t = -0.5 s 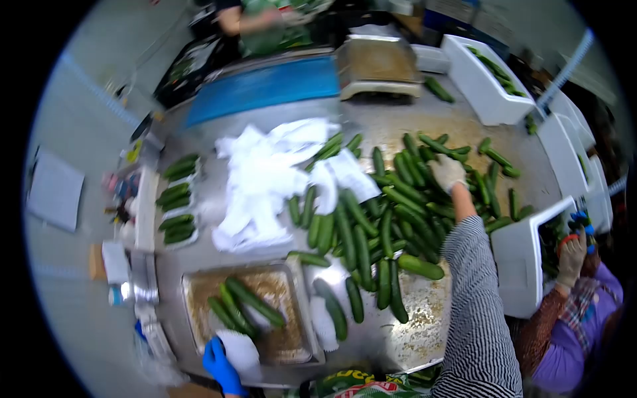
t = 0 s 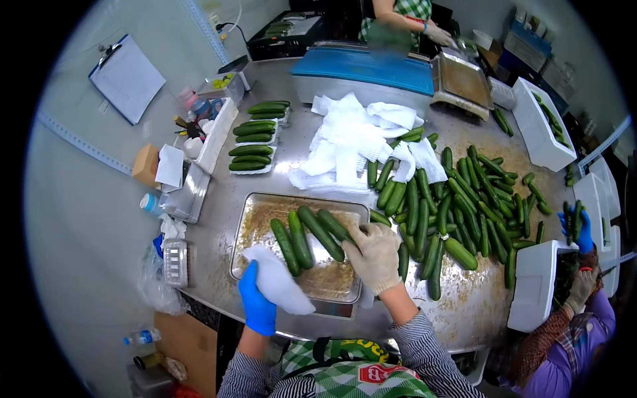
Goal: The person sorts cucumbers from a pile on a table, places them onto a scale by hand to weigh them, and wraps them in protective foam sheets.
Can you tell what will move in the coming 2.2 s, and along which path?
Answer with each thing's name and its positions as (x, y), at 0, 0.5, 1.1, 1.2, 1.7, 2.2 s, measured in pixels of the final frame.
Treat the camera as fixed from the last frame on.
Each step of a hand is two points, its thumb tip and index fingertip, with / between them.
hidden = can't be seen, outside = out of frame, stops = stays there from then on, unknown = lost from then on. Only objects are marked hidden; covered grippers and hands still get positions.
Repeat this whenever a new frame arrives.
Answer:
white foam sheet: (278, 282) (360, 323) (359, 318) (357, 316) (343, 312) (359, 313)
left hand: (252, 265)/(261, 257) (249, 298)/(248, 295) (187, 269)/(182, 266) (187, 269)/(183, 268) (188, 270)/(185, 267) (180, 265)/(181, 268)
right hand: (353, 244)/(356, 228) (374, 315)/(378, 314) (373, 312)/(375, 305) (370, 308)/(369, 303) (353, 302)/(356, 299) (373, 303)/(368, 301)

